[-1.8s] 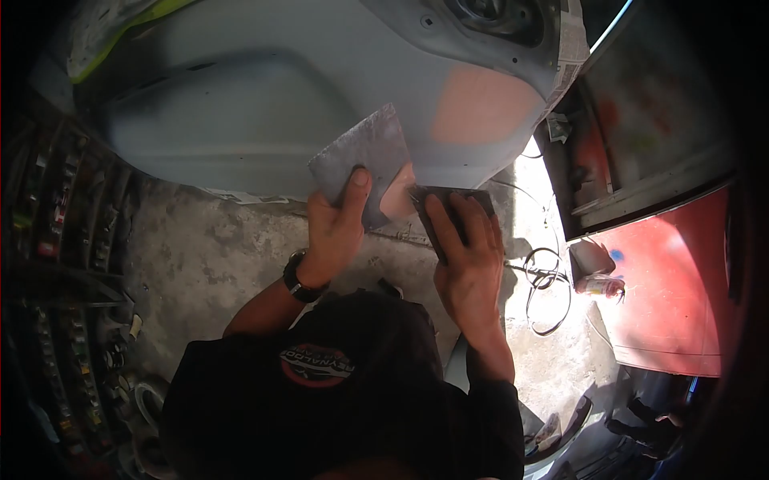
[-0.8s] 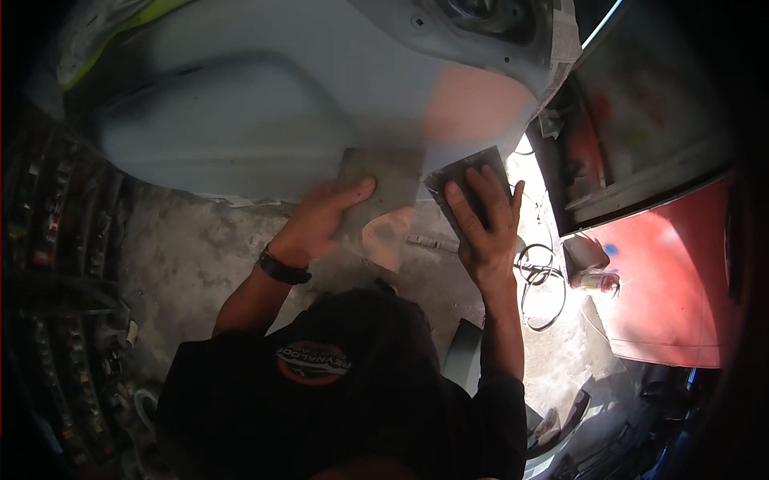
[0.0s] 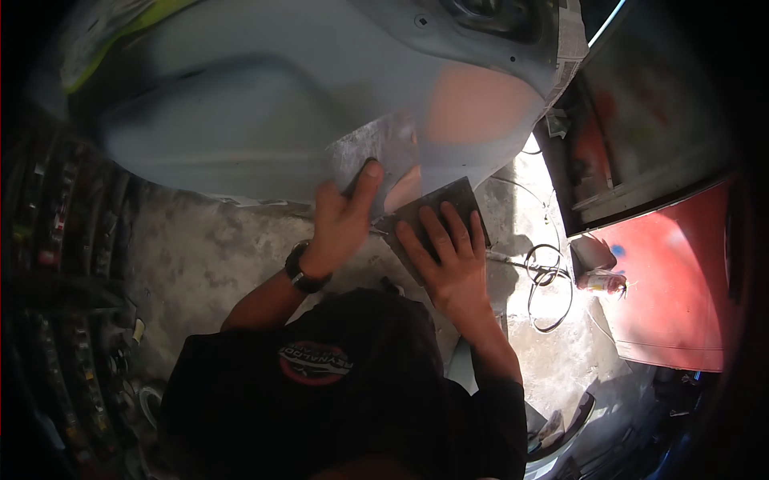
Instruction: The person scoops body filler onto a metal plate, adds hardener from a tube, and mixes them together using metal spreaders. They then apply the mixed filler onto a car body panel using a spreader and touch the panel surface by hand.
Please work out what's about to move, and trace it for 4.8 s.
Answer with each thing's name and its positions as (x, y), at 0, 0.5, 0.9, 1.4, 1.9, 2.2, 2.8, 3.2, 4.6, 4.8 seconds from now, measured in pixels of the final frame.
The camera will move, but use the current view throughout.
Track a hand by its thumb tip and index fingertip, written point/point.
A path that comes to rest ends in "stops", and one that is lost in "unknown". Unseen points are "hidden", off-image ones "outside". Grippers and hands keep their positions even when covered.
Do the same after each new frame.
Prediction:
light metal spreader plate with pink filler: (376, 166) (330, 173) (330, 170) (337, 174) (333, 174) (335, 167) (331, 172) (331, 175) (335, 171) (340, 169)
dark metal spreader: (437, 227) (496, 124) (499, 115) (491, 149) (513, 116) (504, 118) stops
left hand: (373, 166)/(381, 186) (310, 172)/(325, 163) (313, 175)/(325, 163) (317, 173)/(337, 169) (317, 177)/(331, 172) (319, 169)/(333, 164) (314, 172)/(333, 169) (316, 177)/(329, 168) (317, 168)/(337, 174) (323, 164)/(343, 171)
right hand: (420, 259)/(404, 226) (472, 137)/(465, 99) (475, 123)/(471, 87) (473, 160)/(467, 123) (494, 124)/(490, 85) (483, 125)/(476, 90) (482, 124)/(475, 85) stops

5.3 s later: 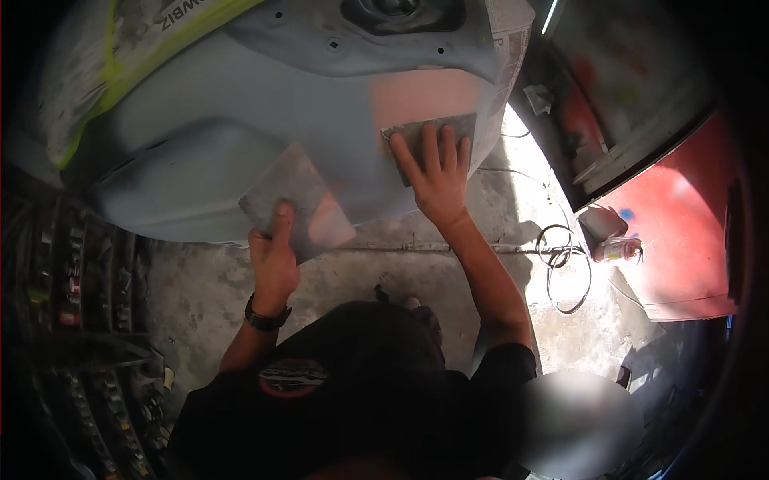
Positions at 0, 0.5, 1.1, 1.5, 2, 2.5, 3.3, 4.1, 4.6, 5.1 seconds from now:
light metal spreader plate with pink filler: (297, 202) (290, 212) (287, 216) (293, 213) (290, 216) (328, 223) (294, 205) (287, 215) (291, 207) (301, 207)
dark metal spreader: (431, 148) (443, 145) (439, 109) (432, 133) (426, 170) (377, 232) (387, 254) (447, 107) (438, 130) (430, 175)
left hand: (279, 201)/(302, 204) (272, 212)/(296, 212) (272, 219)/(292, 216) (279, 219)/(291, 206) (278, 218)/(292, 209) (319, 229)/(329, 211) (285, 214)/(295, 206) (278, 218)/(293, 216) (283, 212)/(298, 210) (289, 212)/(298, 203)
right hand: (414, 162)/(395, 135) (424, 160)/(407, 125) (423, 121)/(398, 86) (416, 147)/(392, 119) (412, 180)/(393, 156) (403, 262)/(367, 224) (391, 283)/(350, 264) (424, 124)/(402, 91) (412, 145)/(394, 116) (414, 190)/(398, 165)

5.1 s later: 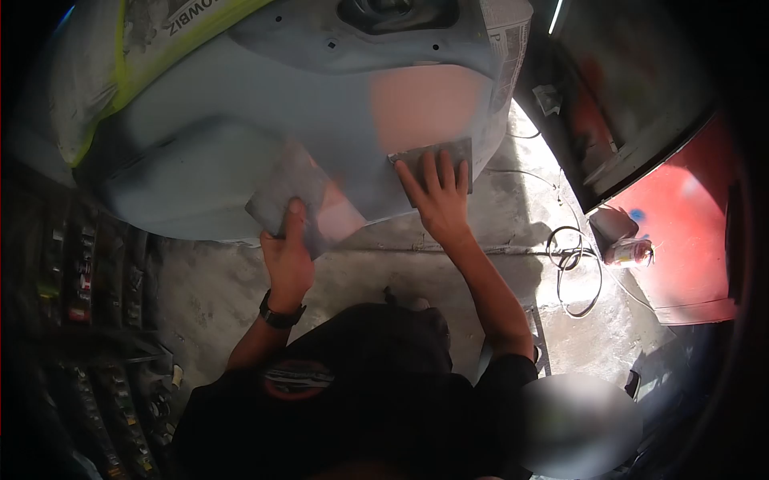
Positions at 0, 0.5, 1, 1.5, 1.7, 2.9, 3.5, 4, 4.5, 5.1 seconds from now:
light metal spreader plate with pink filler: (304, 202) (301, 208) (305, 205) (308, 196) (309, 195) (313, 219) (325, 208) (318, 200) (313, 209) (279, 231)
dark metal spreader: (433, 172) (442, 107) (435, 107) (430, 143) (429, 154) (439, 105) (431, 122) (424, 158) (459, 167) (365, 177)
left hand: (292, 206)/(301, 198) (290, 209)/(305, 201) (295, 207)/(309, 199) (299, 197)/(312, 194) (300, 197)/(312, 194) (301, 223)/(310, 202) (314, 211)/(323, 193) (308, 204)/(319, 188) (302, 212)/(310, 195) (267, 233)/(275, 216)
right hand: (417, 187)/(400, 162) (427, 123)/(401, 89) (413, 125)/(393, 89) (409, 160)/(392, 134) (413, 170)/(394, 146) (416, 122)/(396, 87) (411, 141)/(392, 109) (404, 174)/(389, 150) (458, 179)/(465, 149) (367, 193)/(380, 165)

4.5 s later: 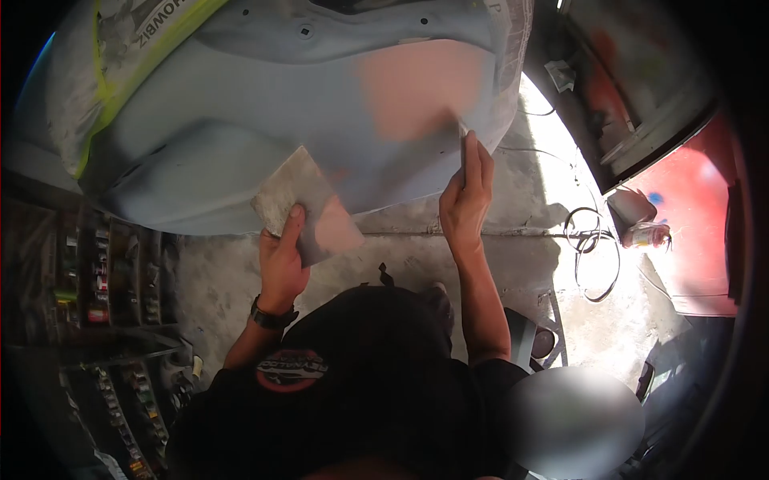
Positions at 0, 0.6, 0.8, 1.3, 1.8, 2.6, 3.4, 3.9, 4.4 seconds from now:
light metal spreader plate with pink filler: (306, 208) (275, 230) (258, 236) (255, 241) (289, 256) (340, 250) (362, 280) (309, 352) (301, 275)
dark metal spreader: (464, 154) (361, 169) (435, 173) (342, 197) (410, 291) (470, 288) (484, 300) (493, 308) (446, 290)
left hand: (294, 211)/(303, 193) (262, 234)/(270, 215) (245, 240)/(256, 221) (243, 244)/(256, 232) (281, 256)/(294, 253) (332, 262)/(337, 240) (361, 283)/(369, 276) (321, 354)/(314, 353) (296, 286)/(297, 260)
right hand: (463, 166)/(469, 133) (365, 186)/(375, 155) (431, 173)/(439, 159) (339, 192)/(351, 195) (407, 302)/(413, 287) (475, 300)/(465, 274) (499, 308)/(482, 288) (503, 314)/(490, 298) (440, 318)/(410, 303)

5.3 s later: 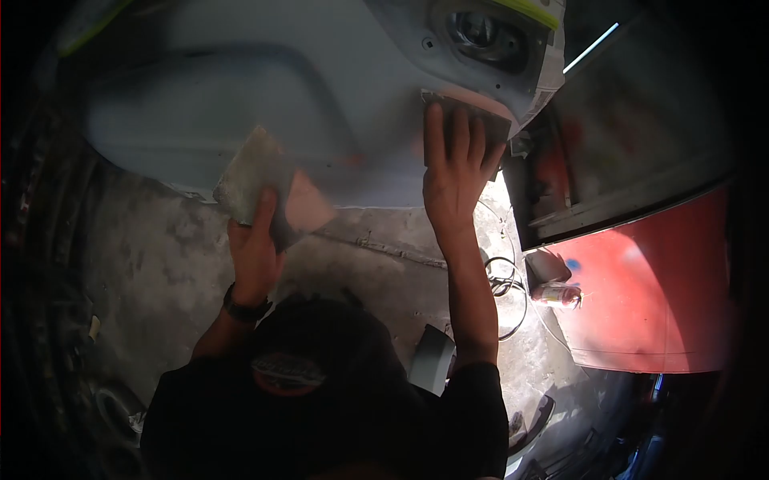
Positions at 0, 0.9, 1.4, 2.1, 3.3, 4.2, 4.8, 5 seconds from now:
light metal spreader plate with pink filler: (273, 188) (259, 184) (265, 188) (282, 164) (265, 167) (257, 185) (261, 183) (268, 180)
dark metal spreader: (464, 131) (446, 149) (455, 164) (376, 197) (450, 146) (469, 123) (441, 154) (427, 175)
left hand: (265, 190)/(269, 174) (251, 187)/(257, 176) (260, 189)/(269, 182) (284, 170)/(293, 162) (258, 170)/(267, 164) (249, 188)/(260, 180) (255, 185)/(264, 180) (265, 180)/(274, 176)
right hand: (438, 146)/(436, 106) (422, 162)/(419, 128) (430, 179)/(431, 144) (360, 233)/(335, 202) (426, 156)/(424, 120) (442, 136)/(443, 98) (418, 164)/(414, 131) (409, 183)/(405, 156)

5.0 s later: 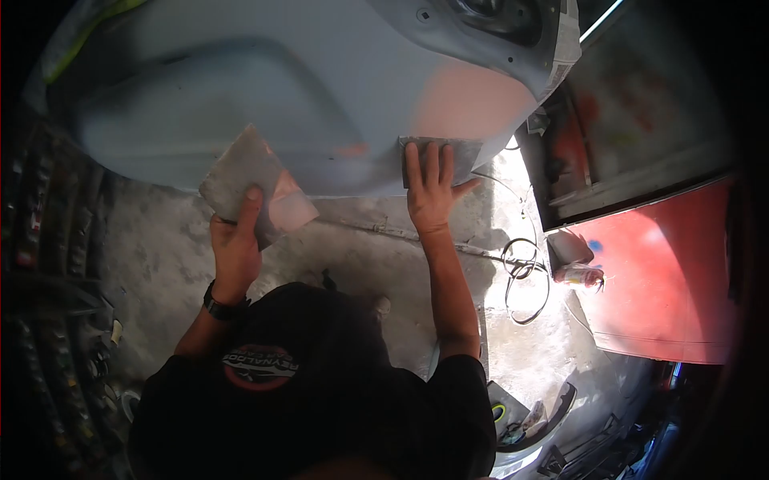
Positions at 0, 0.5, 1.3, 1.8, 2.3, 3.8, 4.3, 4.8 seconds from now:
light metal spreader plate with pink filler: (256, 186) (259, 195) (236, 191) (248, 201) (464, 293) (623, 161) (624, 153) hidden
dark metal spreader: (437, 163) (484, 170) (527, 100) (539, 133) (478, 323) (593, 212) (590, 181) hidden
left hand: (250, 188)/(264, 180) (253, 197)/(264, 186) (230, 195)/(244, 185) (243, 201)/(254, 192) (462, 287)/(469, 276) (614, 173)/(608, 183) (601, 196)/(590, 181) (331, 173)/(291, 172)
right hand: (417, 172)/(411, 143) (476, 183)/(492, 152) (518, 125)/(524, 107) (549, 156)/(561, 131) (488, 298)/(478, 280) (607, 221)/(600, 209) (598, 182)/(593, 174) (541, 129)/(540, 123)

